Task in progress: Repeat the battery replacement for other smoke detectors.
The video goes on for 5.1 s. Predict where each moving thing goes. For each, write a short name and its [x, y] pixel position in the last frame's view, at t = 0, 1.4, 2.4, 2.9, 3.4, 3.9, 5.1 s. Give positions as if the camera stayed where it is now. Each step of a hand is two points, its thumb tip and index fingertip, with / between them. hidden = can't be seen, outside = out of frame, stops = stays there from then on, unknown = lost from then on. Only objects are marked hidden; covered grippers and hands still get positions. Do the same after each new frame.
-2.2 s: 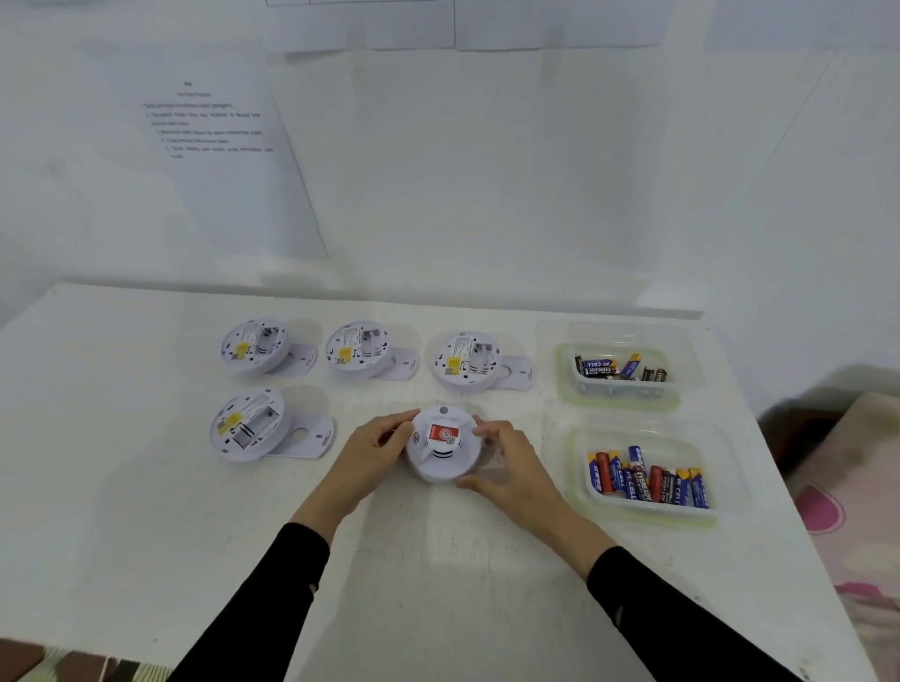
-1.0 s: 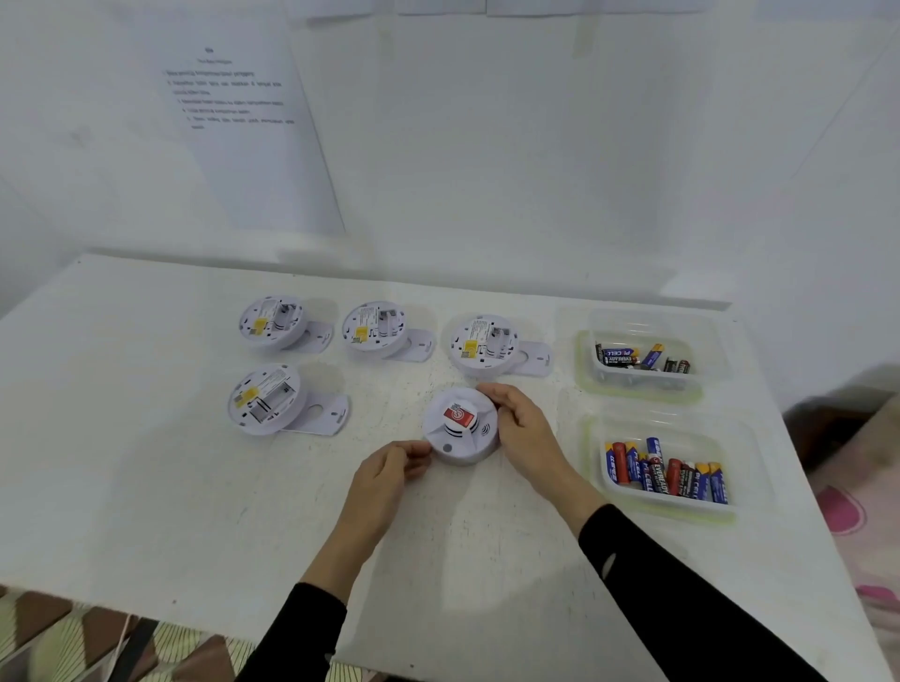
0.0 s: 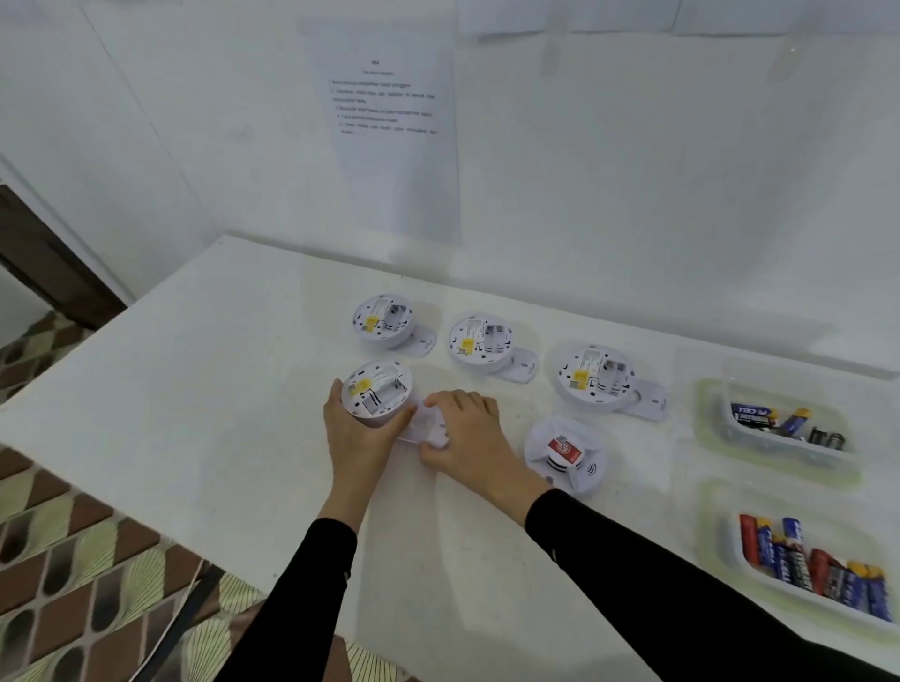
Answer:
round white smoke detector: [377, 391] [689, 364] [711, 350] [715, 356] [727, 358] [751, 399] [699, 374]
white mounting plate: [425, 426] [653, 564] stops
blue and yellow battery: hidden hidden [758, 397] [813, 355] [744, 373] [759, 412] [702, 385]
left hand: [420, 403]/[365, 386] [712, 422]/[665, 325] [732, 415]/[685, 311] [741, 420]/[692, 314] [744, 418]/[704, 314] [731, 392]/[731, 346] [684, 373]/[685, 333]
right hand: [425, 446]/[427, 407] [802, 387]/[763, 383] [787, 398]/[764, 393] [860, 370]/[865, 348] [737, 390]/[744, 392] [752, 381]/[746, 350] [794, 413]/[824, 418]

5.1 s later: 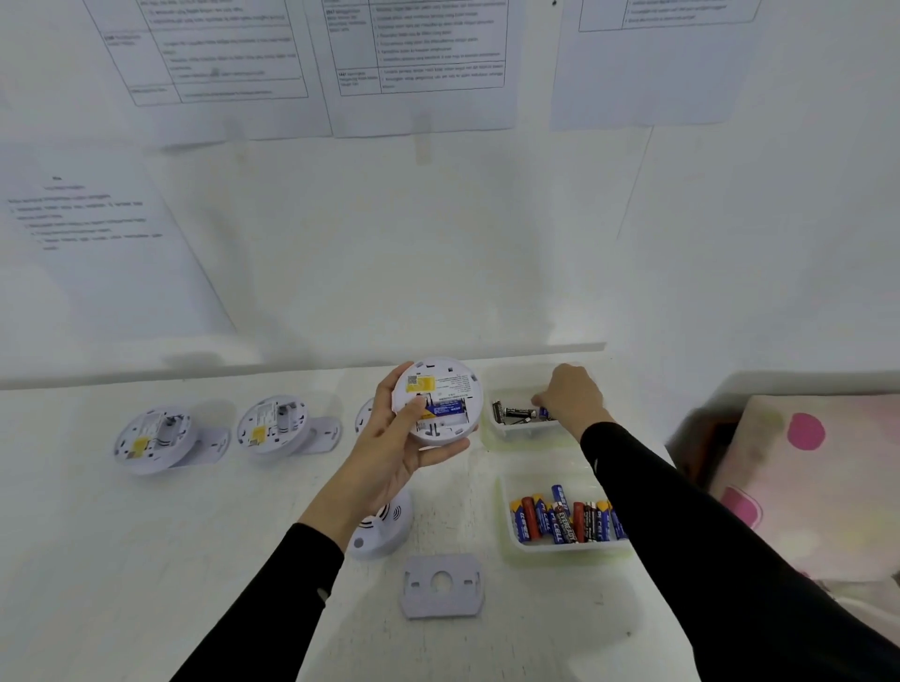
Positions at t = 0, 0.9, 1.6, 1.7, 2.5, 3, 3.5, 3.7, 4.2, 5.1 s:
round white smoke detector: [437, 401] [434, 388] [442, 405] [438, 404] [361, 455] [275, 452] [203, 452] [171, 453] [132, 449] [125, 446]
white mounting plate: [442, 585] [442, 585] [442, 585] [442, 585] [420, 565] [277, 454] [209, 448] [179, 448] [134, 447] [125, 444]
blue and yellow battery: [446, 408] [443, 395] [445, 413] [441, 412] [366, 461] hidden hidden hidden hidden hidden
blue and yellow battery: hidden [445, 407] [443, 428] [437, 426] [365, 481] [268, 486] [158, 492] [128, 490] hidden hidden
left hand: [427, 403]/[424, 368] [425, 392]/[413, 354] [403, 383]/[425, 365] [398, 384]/[419, 366] [316, 441]/[333, 413] [252, 440]/[263, 403] [172, 440]/[187, 407] [143, 436]/[160, 406] [90, 429]/[128, 406] [94, 423]/[149, 415]
right hand: [542, 399]/[555, 398] [464, 395]/[468, 400] [456, 428]/[464, 401] [451, 416]/[466, 391] [413, 597]/[414, 545] [261, 470]/[287, 437] [246, 435]/[264, 414] [214, 436]/[229, 433] [156, 448]/[193, 425] [141, 454]/[161, 425]

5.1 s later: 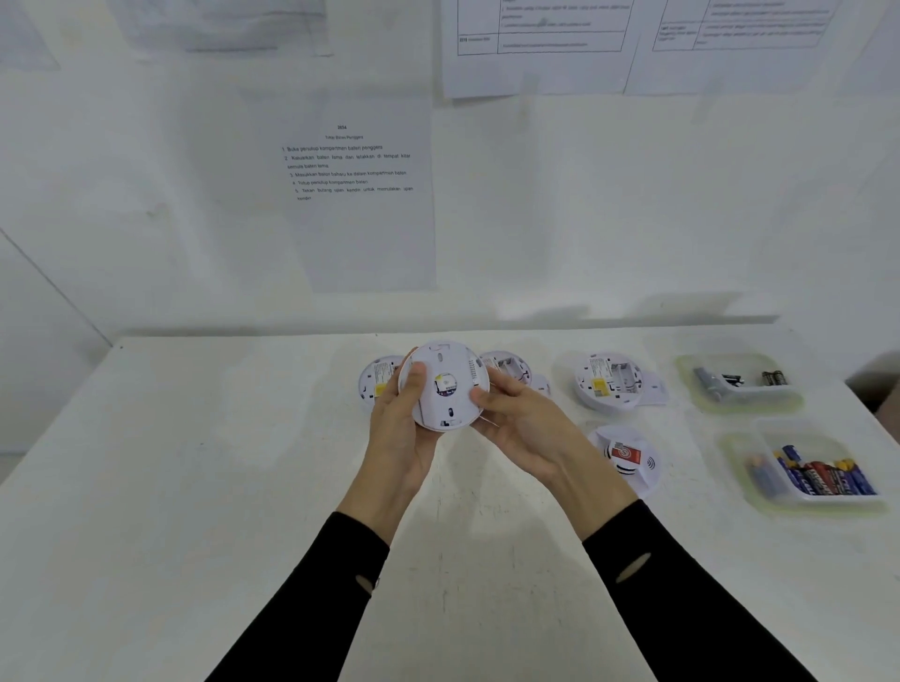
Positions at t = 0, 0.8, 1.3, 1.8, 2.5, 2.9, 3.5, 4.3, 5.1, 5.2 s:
round white smoke detector: [444, 385] [455, 452] [476, 473] [473, 478] stops
round white smoke detector: [384, 382] [384, 382] [384, 382] [384, 382] [391, 384] [402, 362] [609, 422] [700, 449] [707, 386] [697, 386]
white mounting plate: [431, 395] [431, 395] [431, 395] [431, 395] [430, 395] [455, 382] [669, 489] [723, 550] stops
black battery: hidden hidden hidden hidden hidden hidden hidden [821, 395] [728, 359] [747, 341]
left hand: [430, 362]/[436, 360] [425, 453]/[424, 425] [441, 477]/[438, 451] [433, 482]/[432, 469] [420, 408]/[387, 381] [425, 398]/[379, 349] [666, 473]/[584, 395] [772, 503]/[694, 425] [780, 427]/[690, 356] [759, 430]/[689, 359]
right hand: [468, 393]/[461, 369] [483, 462]/[497, 434] [495, 443]/[488, 433] [490, 436]/[481, 428] [425, 421]/[432, 381] [462, 402]/[455, 357] [706, 525]/[681, 459] [812, 472]/[787, 465] [731, 362]/[710, 354] [747, 344]/[725, 333]

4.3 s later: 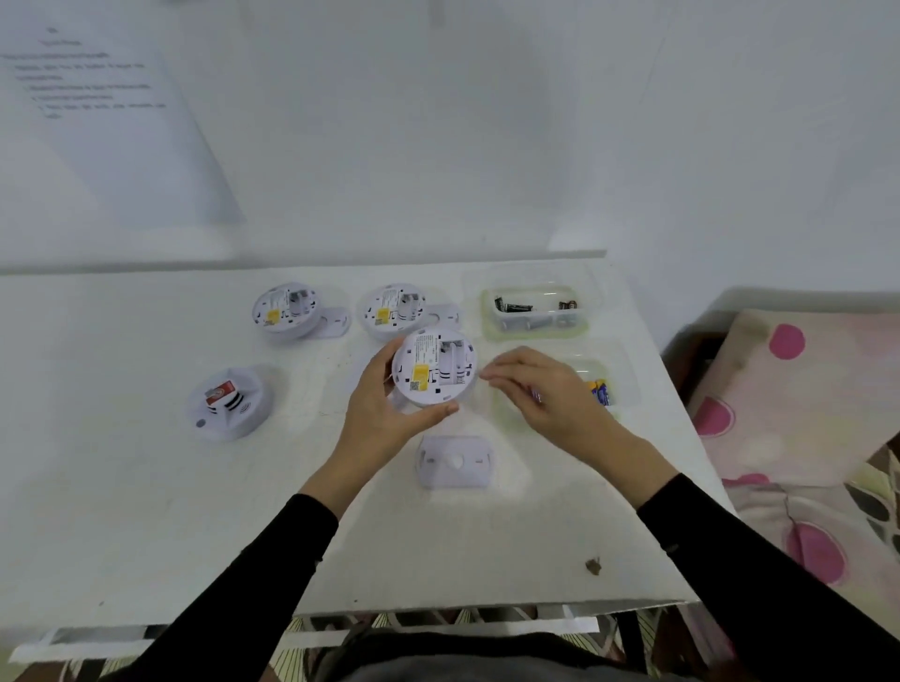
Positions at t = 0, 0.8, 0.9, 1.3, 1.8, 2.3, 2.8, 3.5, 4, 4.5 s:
round white smoke detector: [433, 366] [459, 299] [453, 300] [450, 295] [447, 291] [447, 297] [452, 295] [450, 287] [436, 289] [439, 289]
black battery: [515, 307] [512, 286] [516, 266] [511, 256] [491, 273] [467, 287] [463, 285] [461, 283] [446, 284] [451, 283]
black battery: hidden [499, 303] [499, 303] [499, 303] [499, 303] [499, 303] [499, 303] [499, 303] [487, 246] [462, 283]
left hand: [457, 408]/[412, 340] [482, 339]/[429, 276] [474, 345]/[427, 279] [479, 335]/[424, 270] [475, 336]/[426, 268] [475, 341]/[434, 269] [474, 343]/[442, 265] [470, 336]/[440, 253] [459, 333]/[425, 255] [459, 334]/[429, 255]
right hand: [496, 379]/[485, 375] [518, 290]/[507, 284] [520, 270]/[506, 260] [506, 265]/[496, 244] [491, 277]/[484, 266] [483, 294]/[470, 282] [466, 311]/[472, 284] [503, 286]/[512, 292] [493, 244]/[488, 228] [459, 266]/[453, 258]

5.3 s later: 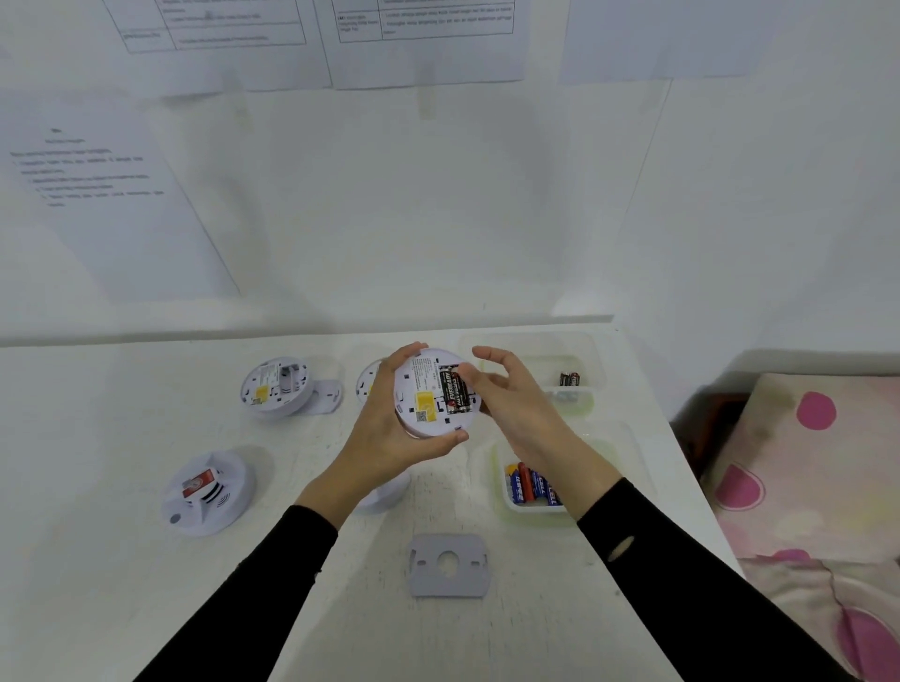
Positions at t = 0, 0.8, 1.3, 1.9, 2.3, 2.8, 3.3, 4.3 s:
round white smoke detector: [437, 392] [363, 415] [435, 423] [442, 417] [442, 412] [440, 412] [441, 404] [413, 382]
white mounting plate: [447, 564] [435, 543] [442, 410] [443, 413] [442, 405] [440, 408] [441, 399] [409, 385]
black battery: [449, 389] [376, 411] hidden hidden hidden hidden hidden hidden
black battery: [461, 387] [389, 407] hidden hidden hidden hidden hidden hidden
left hand: [467, 437]/[426, 349] [402, 467]/[343, 385] [449, 480]/[419, 377] [462, 473]/[432, 373] [435, 427]/[417, 374] [419, 418]/[412, 379] [422, 419]/[407, 377] [355, 377]/[396, 372]
right hand: [461, 366]/[468, 352] [437, 573]/[424, 521] [448, 434]/[428, 396] [460, 375]/[458, 355] [450, 388]/[448, 400] [448, 391]/[435, 392] [453, 385]/[447, 385] [431, 372]/[437, 330]

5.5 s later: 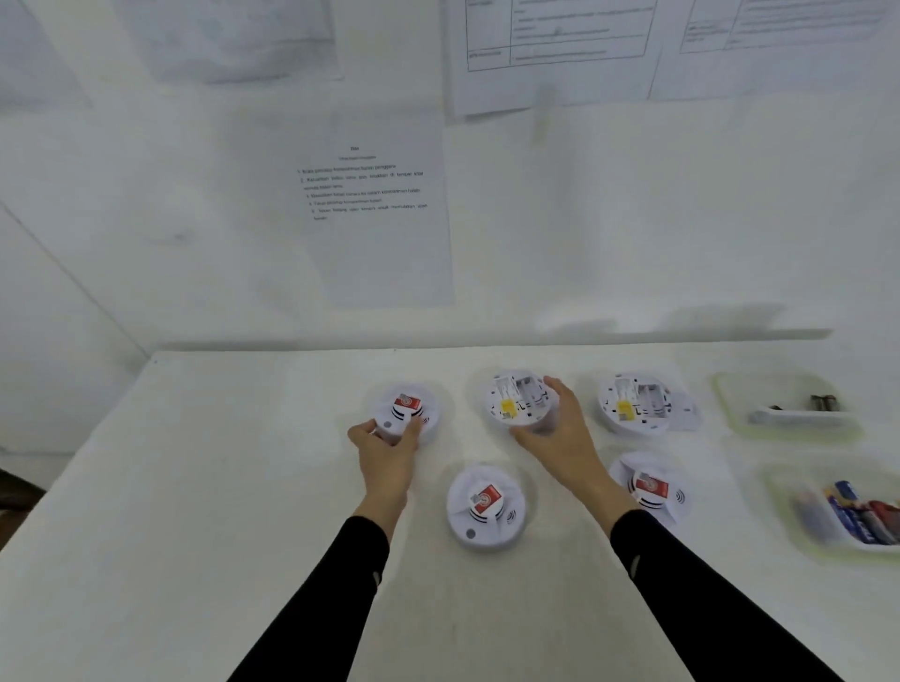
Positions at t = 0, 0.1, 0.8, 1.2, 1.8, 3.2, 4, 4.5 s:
round white smoke detector: [519, 398] [519, 398] [521, 401] [584, 386] [717, 390] [752, 391] [754, 390] [756, 397]
black battery: [775, 409] [775, 409] [775, 409] [775, 409] [775, 409] [825, 388] [774, 388] [777, 395]
left hand: [420, 421]/[382, 425] [418, 418]/[386, 428] [427, 444]/[378, 428] [532, 375]/[545, 376] [675, 363]/[713, 372] [724, 368]/[749, 371] stops
right hand: [512, 432]/[539, 383] [499, 439]/[540, 379] [496, 436]/[540, 380] [570, 438]/[607, 357] [805, 383]/[779, 376] [817, 410]/[817, 390] [817, 354]/[828, 372] [831, 388]/[845, 391]

